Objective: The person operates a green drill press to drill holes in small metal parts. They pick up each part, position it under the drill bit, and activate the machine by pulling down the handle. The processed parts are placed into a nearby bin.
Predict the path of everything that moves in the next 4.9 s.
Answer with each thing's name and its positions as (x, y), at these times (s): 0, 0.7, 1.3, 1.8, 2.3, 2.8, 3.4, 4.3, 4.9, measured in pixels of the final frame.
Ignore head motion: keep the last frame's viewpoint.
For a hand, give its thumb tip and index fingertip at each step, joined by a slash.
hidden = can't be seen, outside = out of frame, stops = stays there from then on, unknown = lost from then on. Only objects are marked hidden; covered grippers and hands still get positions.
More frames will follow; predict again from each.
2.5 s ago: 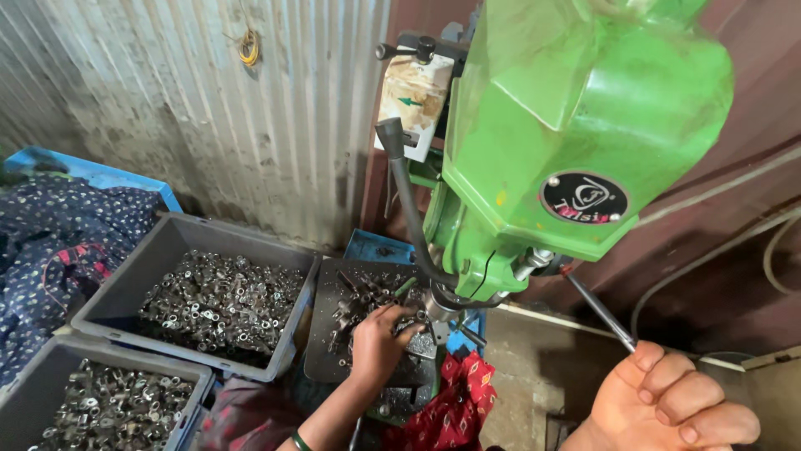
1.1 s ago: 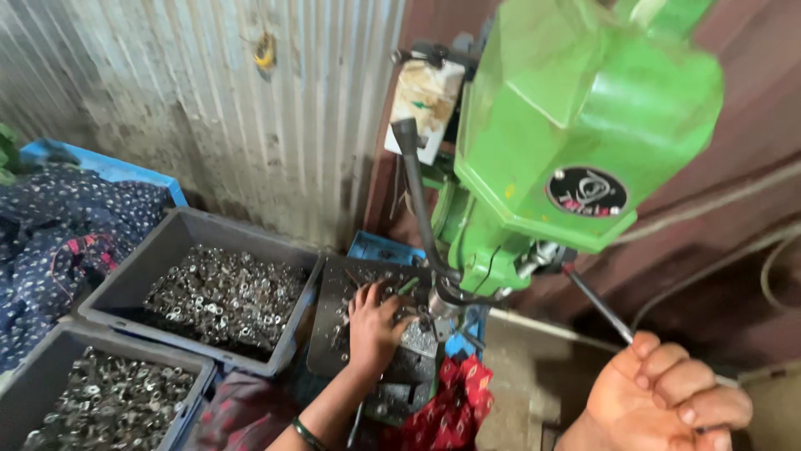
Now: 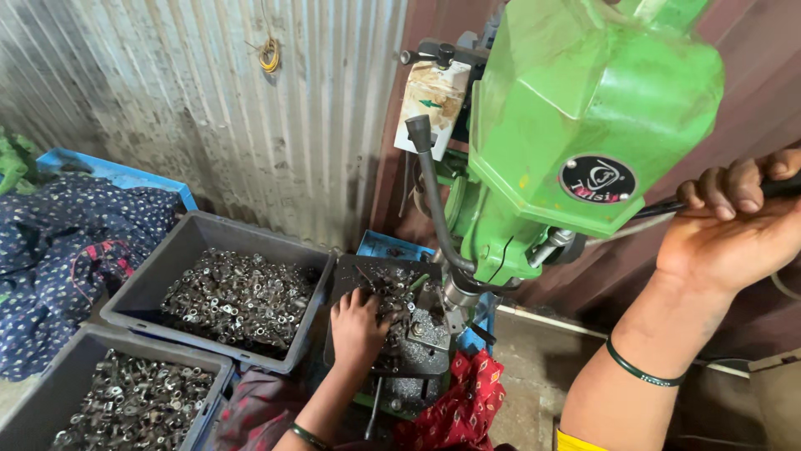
drill press feed handle with black grip: (686, 203) (692, 208) (672, 271) (635, 328) (688, 189) (688, 201) (672, 289) (637, 324) (698, 229)
small metal part: hidden (417, 312) (430, 315) (428, 314) (428, 300) (434, 313) (434, 314) (431, 312) (422, 305)
left hand: (394, 313)/(378, 297) (431, 318)/(420, 300) (436, 318)/(426, 308) (430, 320)/(425, 306) (425, 304)/(417, 316) (425, 319)/(420, 309) (426, 322)/(423, 313) (426, 314)/(426, 305) (423, 305)/(416, 310)
right hand: outside/(761, 199) outside/(762, 209) outside/(747, 317) (723, 421)/(692, 402) outside/(752, 181) outside/(753, 195) outside/(732, 337) (728, 407)/(691, 407) outside/(785, 246)

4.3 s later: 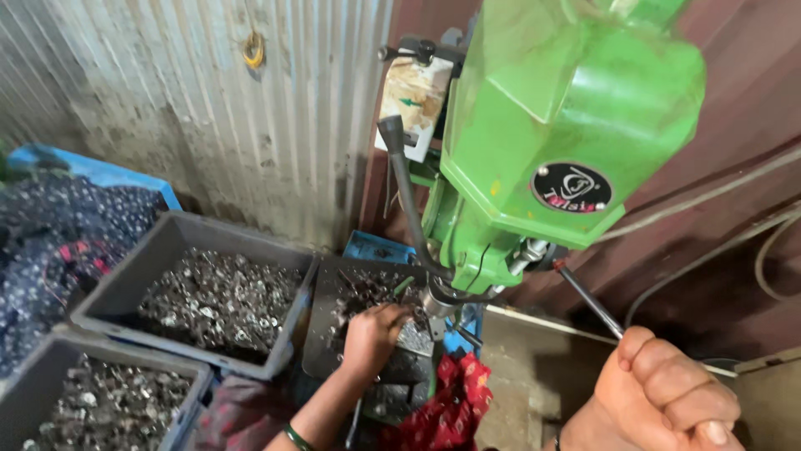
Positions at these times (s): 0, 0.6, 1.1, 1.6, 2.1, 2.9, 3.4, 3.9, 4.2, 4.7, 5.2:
drill press feed handle with black grip: (619, 332) (683, 235) (681, 232) (677, 244) (616, 330) (677, 222) (673, 223) (674, 225) (674, 231) (615, 337) (670, 214)
small metal part: hidden hidden hidden hidden hidden hidden (332, 296) (414, 321) (414, 315) (417, 315) (408, 304)
left hand: (409, 318)/(409, 309) (407, 308)/(400, 313) (407, 326)/(401, 315) (415, 323)/(408, 312) (413, 316)/(406, 302) (348, 301)/(336, 280) (358, 296)/(349, 293) (409, 322)/(404, 318) (416, 318)/(408, 316) (388, 300)/(367, 278) (405, 304)/(399, 311)
right hand: (710, 420)/(673, 418) outside/(769, 254) outside/(766, 246) outside/(761, 266) (690, 410)/(673, 406) outside/(745, 234) outside/(744, 238) outside/(755, 240) outside/(752, 248) (712, 428)/(668, 417) outside/(747, 229)

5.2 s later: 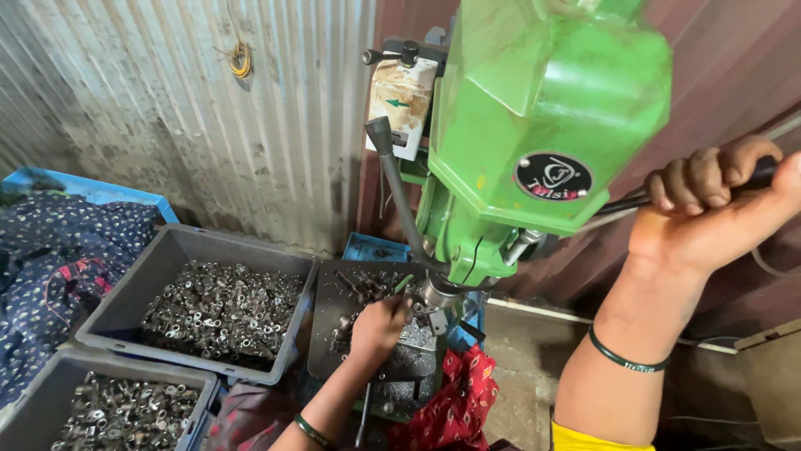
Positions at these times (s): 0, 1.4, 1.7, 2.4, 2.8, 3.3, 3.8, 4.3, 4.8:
drill press feed handle with black grip: (657, 197) (618, 321) (660, 233) (656, 218) (658, 221) (613, 320) (628, 302) (657, 230) (612, 317)
small metal part: (409, 302) (415, 312) (395, 314) hidden hidden hidden hidden hidden hidden
left hand: (406, 302)/(400, 309) (411, 319)/(410, 309) (391, 317)/(394, 302) (359, 298)/(365, 273) (415, 324)/(403, 309) (419, 318)/(402, 300) (410, 309)/(408, 302) (412, 326)/(405, 311) (412, 314)/(402, 295)
right hand: (798, 181)/(731, 206) (712, 406)/(670, 391) outside/(732, 260) outside/(717, 238) outside/(736, 236) (716, 389)/(670, 379) (760, 382)/(692, 350) outside/(738, 245) (707, 400)/(663, 387)

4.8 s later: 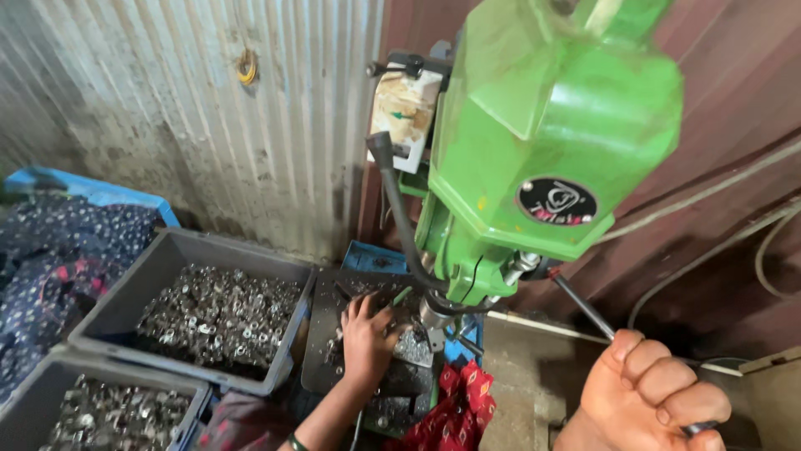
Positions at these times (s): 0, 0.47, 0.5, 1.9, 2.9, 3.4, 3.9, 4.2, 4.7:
drill press feed handle with black grip: (616, 341) (638, 319) (646, 308) (671, 239) (620, 343) (661, 221) (661, 223) (661, 225) (614, 339)
left hand: (410, 328)/(400, 308) (405, 329)/(398, 311) (406, 329)/(400, 312) (416, 334)/(405, 316) (402, 323)/(376, 289) (407, 317)/(404, 323) stops
right hand: (715, 433)/(669, 416) (774, 395)/(703, 367) (793, 374)/(713, 351) outside/(754, 248) (705, 433)/(666, 415) outside/(735, 236) outside/(734, 232) outside/(727, 239) (700, 428)/(655, 411)

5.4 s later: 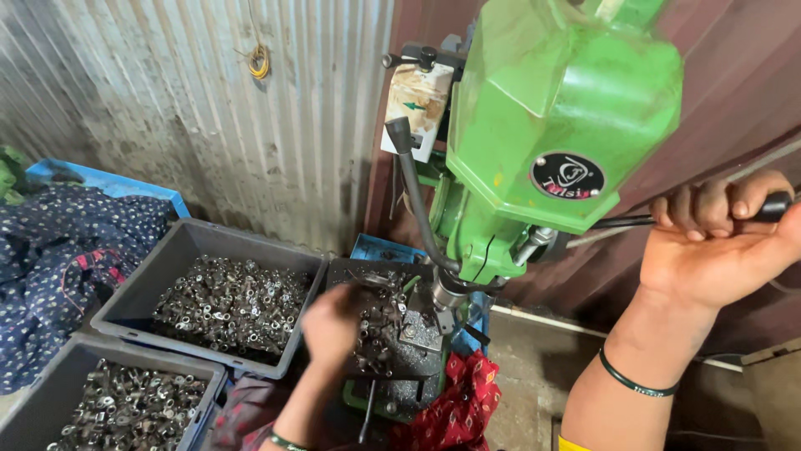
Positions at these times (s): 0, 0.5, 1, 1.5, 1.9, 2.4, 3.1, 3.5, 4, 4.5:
drill press feed handle with black grip: (670, 219) (665, 224) (668, 225) (667, 227) (654, 266) (620, 321) (665, 229) (619, 320) (631, 313) (666, 232)
small metal part: hidden hidden (392, 304) (399, 306) (401, 317) (418, 312) (418, 315) (420, 310) (420, 308) hidden
left hand: (362, 295)/(361, 283) (361, 320)/(356, 316) (412, 304)/(406, 297) (411, 314)/(407, 306) (410, 322)/(405, 316) (413, 310)/(404, 303) (419, 322)/(411, 310) (421, 314)/(412, 298) (417, 314)/(413, 296) (352, 303)/(342, 283)
right hand: outside/(747, 227) outside/(741, 238) outside/(740, 239) outside/(747, 236) (787, 321)/(711, 316) (700, 406)/(665, 385) outside/(741, 250) (706, 401)/(666, 382) (741, 400)/(684, 367) (797, 255)/(729, 253)

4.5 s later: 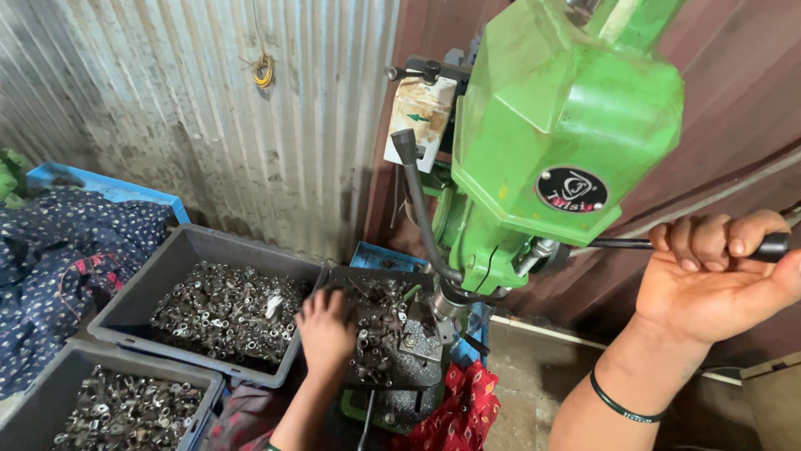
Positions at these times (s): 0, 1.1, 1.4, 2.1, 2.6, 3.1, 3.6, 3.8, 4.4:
drill press feed handle with black grip: (666, 246) (665, 251) (664, 252) (620, 335) (667, 239) (663, 243) (654, 278) (655, 269) (620, 329)
left hand: (352, 311)/(342, 291) (419, 330)/(411, 303) (427, 332)/(415, 303) (419, 338)/(408, 312) (414, 314)/(407, 317) (410, 330)/(407, 320) (410, 332)/(407, 320) (411, 331)/(412, 319) (398, 316)/(394, 293)
right hand: (795, 270)/(729, 267) outside/(741, 270) outside/(738, 275) (705, 424)/(658, 399) outside/(726, 258) outside/(719, 264) (788, 335)/(702, 322) (790, 313)/(705, 307) (709, 413)/(658, 391)

